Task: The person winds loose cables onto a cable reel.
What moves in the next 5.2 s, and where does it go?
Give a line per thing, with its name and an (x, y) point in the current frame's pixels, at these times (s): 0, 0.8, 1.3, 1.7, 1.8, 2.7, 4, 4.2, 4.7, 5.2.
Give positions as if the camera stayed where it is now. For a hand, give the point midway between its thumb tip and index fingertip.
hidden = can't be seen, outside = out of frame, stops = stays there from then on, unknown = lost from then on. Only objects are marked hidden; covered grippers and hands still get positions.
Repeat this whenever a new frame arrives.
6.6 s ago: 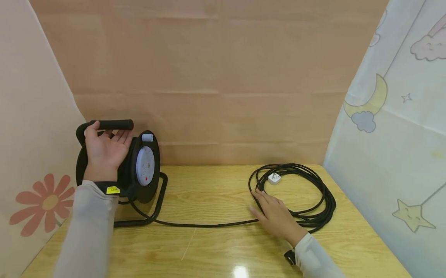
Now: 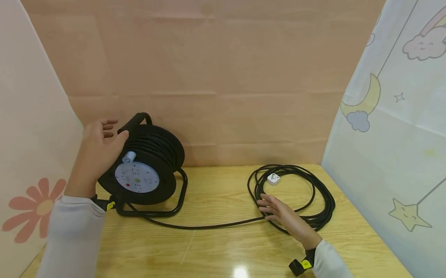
left hand: (120, 124) (135, 162) (134, 162) (134, 162) (134, 163) (154, 167) (162, 173) (163, 175) (169, 180) (172, 189)
right hand: (270, 197) (254, 206) (239, 234) (243, 213) (248, 206) (249, 202) (280, 204) (297, 201) (310, 189) (304, 191)

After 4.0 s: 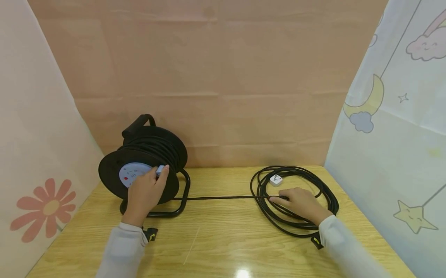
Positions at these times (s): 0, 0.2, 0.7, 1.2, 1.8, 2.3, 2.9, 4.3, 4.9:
left hand: (166, 174) (166, 176) (172, 181) (176, 190) (177, 198) (175, 202) (165, 205) (146, 205) (133, 202)
right hand: (283, 205) (301, 202) (314, 190) (307, 192) (295, 193) (289, 192) (282, 193) (279, 191) (272, 191)

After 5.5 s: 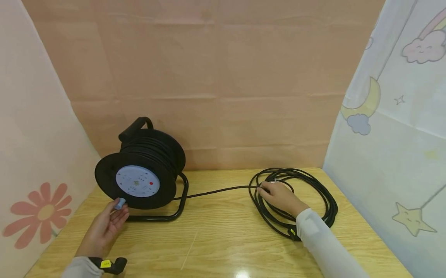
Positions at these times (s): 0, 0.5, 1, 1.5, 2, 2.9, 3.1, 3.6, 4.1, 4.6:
left hand: (118, 203) (104, 196) (99, 191) (95, 185) (92, 179) (103, 162) (108, 161) (127, 160) (139, 163) (148, 169)
right hand: (262, 194) (257, 195) (254, 196) (248, 191) (247, 191) (230, 198) (231, 199) (218, 198) (210, 198) (204, 199)

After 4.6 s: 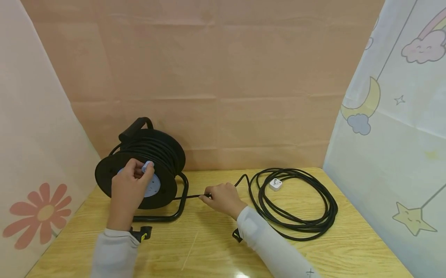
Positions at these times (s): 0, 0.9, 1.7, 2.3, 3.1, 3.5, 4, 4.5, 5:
left hand: (148, 169) (164, 179) (169, 185) (170, 192) (171, 192) (171, 195) (172, 201) (168, 211) (164, 213)
right hand: (204, 199) (193, 203) (223, 210) (246, 210) (290, 218) (310, 212) (308, 198) (300, 197) (293, 195)

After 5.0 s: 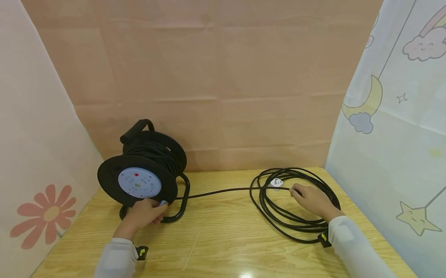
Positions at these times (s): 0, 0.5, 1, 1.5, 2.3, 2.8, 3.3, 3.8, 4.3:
left hand: (166, 214) (162, 215) (158, 217) (157, 217) (151, 216) (145, 216) (133, 215) (128, 210) (124, 207)
right hand: (294, 195) (291, 197) (289, 199) (288, 201) (287, 200) (285, 198) (282, 196) stops

